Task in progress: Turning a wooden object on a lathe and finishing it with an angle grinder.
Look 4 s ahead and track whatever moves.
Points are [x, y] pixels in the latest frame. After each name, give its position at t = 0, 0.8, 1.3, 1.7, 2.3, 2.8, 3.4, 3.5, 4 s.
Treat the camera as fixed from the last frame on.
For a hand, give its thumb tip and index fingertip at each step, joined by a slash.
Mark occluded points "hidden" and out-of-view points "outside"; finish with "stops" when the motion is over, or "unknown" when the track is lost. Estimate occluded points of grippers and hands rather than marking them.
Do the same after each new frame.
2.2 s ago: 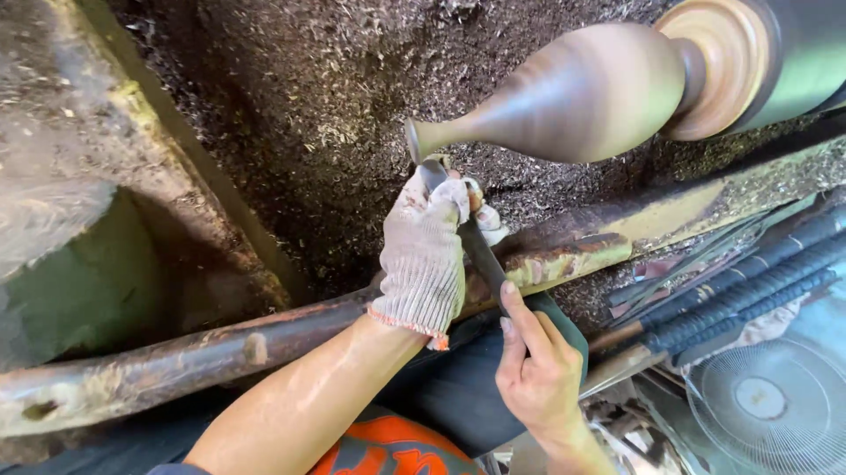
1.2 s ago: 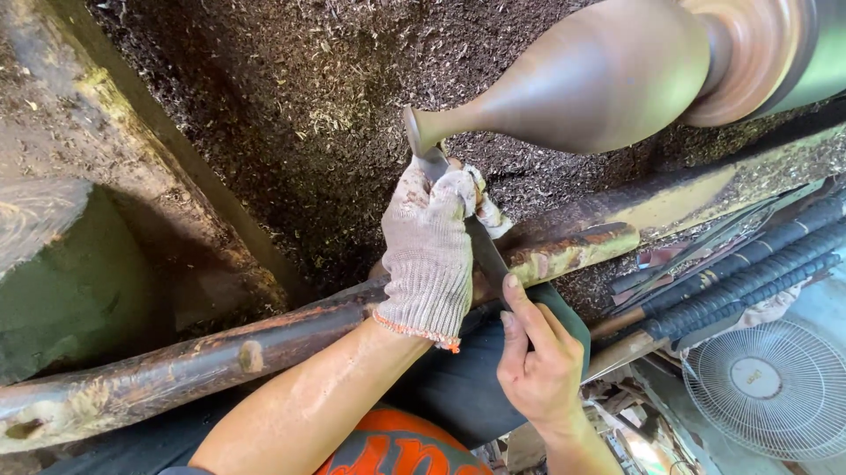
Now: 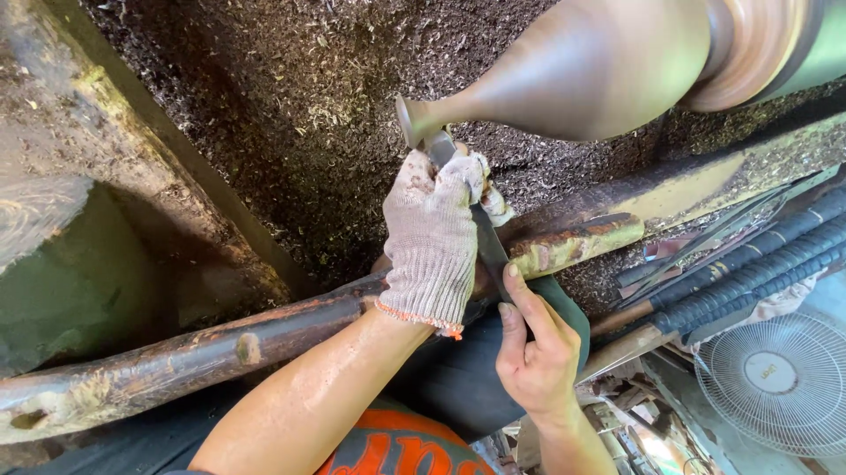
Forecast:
left hand: [470, 158]/[464, 153] [482, 149]/[481, 146] [496, 142]/[498, 140] [496, 138]/[500, 139] [488, 147]/[486, 143] [474, 145]/[464, 145] [464, 145]/[455, 146] stops

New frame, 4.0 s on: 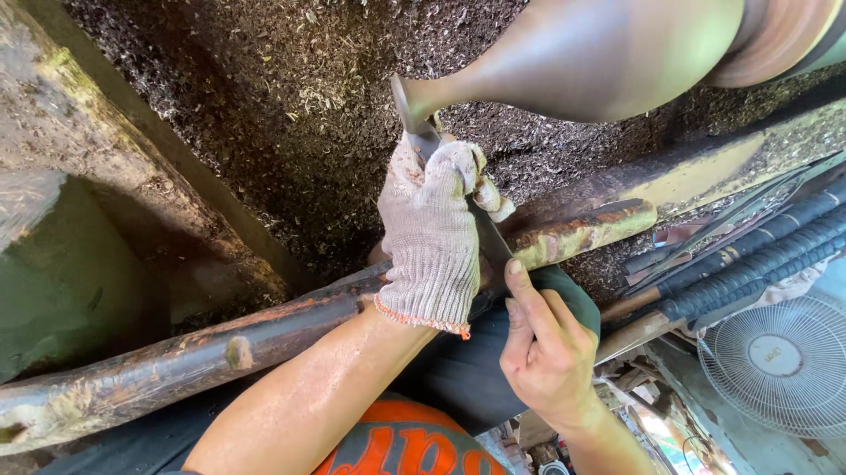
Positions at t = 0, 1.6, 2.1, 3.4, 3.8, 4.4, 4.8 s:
flat steel scraper chisel: [485, 232] [631, 285] [681, 271] hidden hidden hidden hidden
notched wooden tool rest pole: [301, 325] [301, 325] [301, 325] [242, 182] hidden outside outside
green angle grinder with yellow sanding pad: hidden [588, 377] [588, 377] hidden hidden outside [314, 466]
left hand: [458, 144]/[451, 138] [372, 74]/[374, 61] [260, 1]/outside [203, 386]/[103, 289] unknown
right hand: [516, 295]/[512, 258] [583, 360]/[603, 324] [634, 286]/[649, 278] unknown

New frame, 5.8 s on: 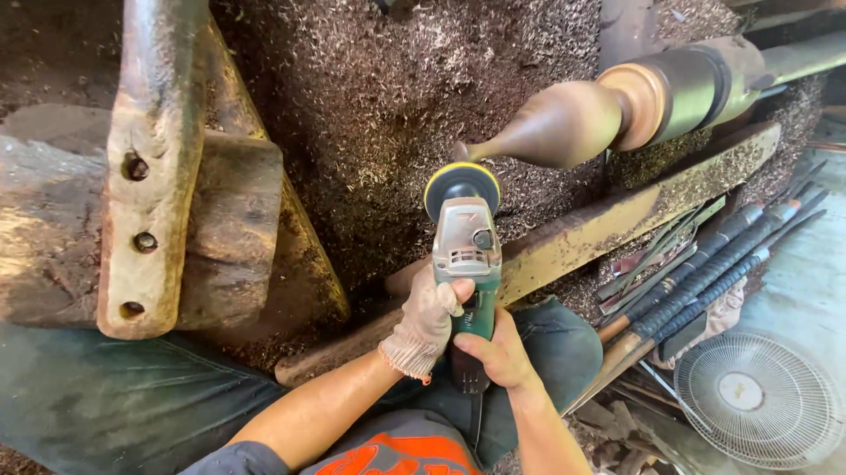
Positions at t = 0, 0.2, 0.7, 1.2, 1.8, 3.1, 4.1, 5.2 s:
green angle grinder with yellow sanding pad: [467, 264] [457, 255] [418, 247] [482, 274] [544, 236] [544, 231] [569, 231] [573, 224]
left hand: [468, 284]/[479, 266] [454, 279]/[474, 263] [391, 267]/[447, 249] [497, 306]/[502, 271] [578, 262]/[544, 231] [570, 262]/[538, 230] [557, 267]/[536, 231] [537, 258]/[551, 240]
right hand: [460, 340]/[458, 296] [451, 337]/[452, 296] [416, 328]/[439, 290] [481, 348]/[487, 308] [513, 301]/[492, 291] [517, 306]/[492, 283] [528, 305]/[511, 280] [530, 294]/[553, 263]

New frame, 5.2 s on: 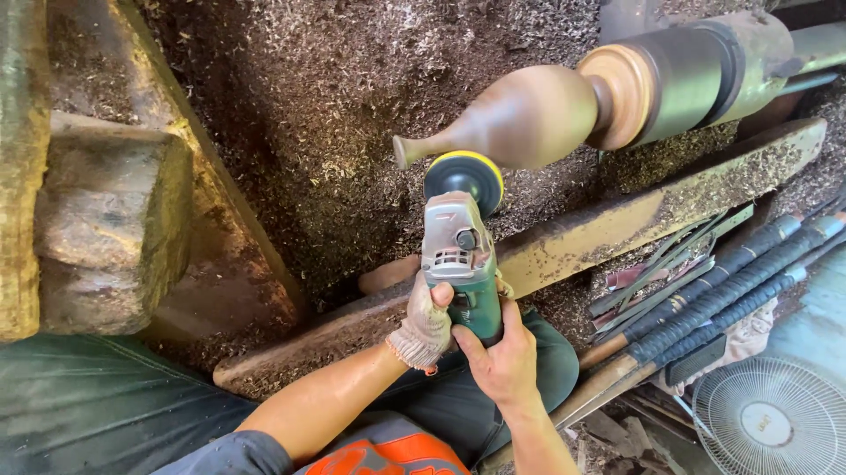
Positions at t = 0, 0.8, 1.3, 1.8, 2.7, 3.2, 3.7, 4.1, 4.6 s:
green angle grinder with yellow sanding pad: [460, 261] [449, 262] [449, 258] [455, 257] [455, 256] [490, 260] [475, 258] [469, 257] [468, 260]
left hand: [444, 291]/[484, 262] [441, 290]/[473, 266] [449, 286]/[460, 253] [463, 283]/[461, 259] [451, 284]/[464, 251] [478, 287]/[500, 258] [462, 289]/[497, 265] [454, 287]/[491, 263] [462, 290]/[490, 263]
right hand: [454, 326]/[491, 288] [446, 326]/[478, 282] [448, 328]/[472, 286] [455, 327]/[469, 286] [452, 326]/[480, 283] [471, 329]/[504, 301] [463, 326]/[499, 299] [458, 325]/[493, 298] [463, 332]/[498, 292]

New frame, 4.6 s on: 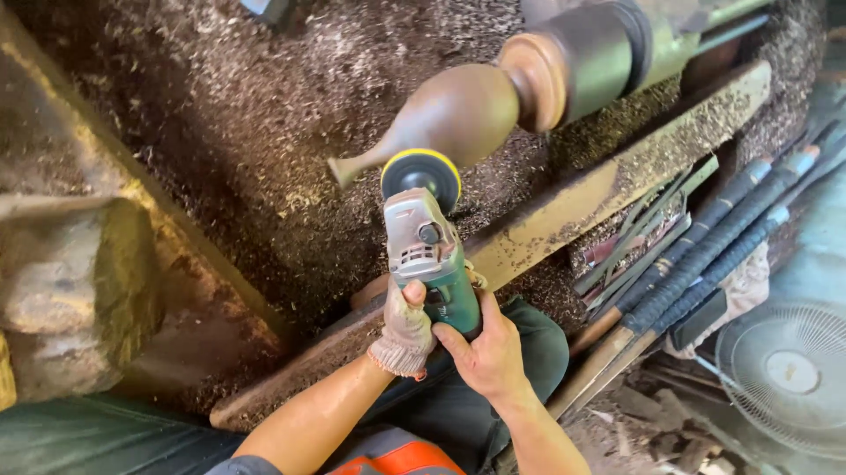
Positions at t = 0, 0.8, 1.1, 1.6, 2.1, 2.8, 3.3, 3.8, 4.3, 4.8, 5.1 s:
green angle grinder with yellow sanding pad: [427, 255] [468, 246] [496, 232] [530, 206] [474, 223] [432, 246] [464, 237] [448, 246] [437, 247] [433, 248] [431, 250]
left hand: [419, 284]/[450, 255] [471, 272]/[482, 250] [512, 264]/[511, 237] [576, 250]/[555, 220] [478, 268]/[483, 232] [423, 281]/[458, 250] [456, 265]/[475, 239] [435, 274]/[463, 239] [422, 275]/[455, 241] [423, 275]/[452, 244] [419, 277]/[446, 243]
right hand: [433, 325]/[464, 282] [473, 322]/[490, 284] [492, 304]/[495, 275] [519, 267]/[490, 250] [464, 288]/[460, 269] [428, 319]/[449, 280] [449, 312]/[462, 283] [440, 315]/[460, 285] [429, 314]/[451, 282] [424, 317]/[447, 283] [425, 319]/[444, 286]

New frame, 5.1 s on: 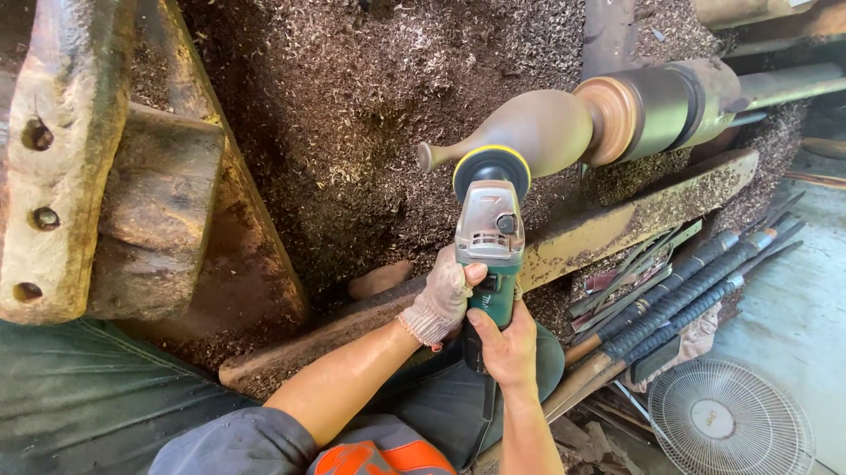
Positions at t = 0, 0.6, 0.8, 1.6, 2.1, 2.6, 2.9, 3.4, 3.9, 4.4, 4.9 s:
green angle grinder with yellow sanding pad: [489, 245] [505, 245] [515, 247] [520, 246] [593, 256] [607, 241] [601, 230] [588, 226] [607, 244] [599, 250] [598, 242]
left hand: [482, 268]/[501, 243] [498, 269]/[522, 245] [508, 271]/[526, 247] [522, 270]/[532, 250] [604, 286]/[600, 260] [671, 292]/[647, 250] [682, 284]/[650, 242] [666, 276]/[629, 238] [648, 287]/[636, 241] [608, 285]/[607, 246] [644, 292]/[637, 245]
right hand: [473, 309]/[486, 283] [483, 311]/[500, 286] [491, 313]/[503, 290] [517, 318]/[572, 271] [571, 319]/[611, 278] [571, 293]/[582, 261] [563, 284]/[554, 258] [556, 279]/[540, 258] [572, 290]/[576, 268] [581, 297]/[603, 261] [560, 287]/[575, 255]

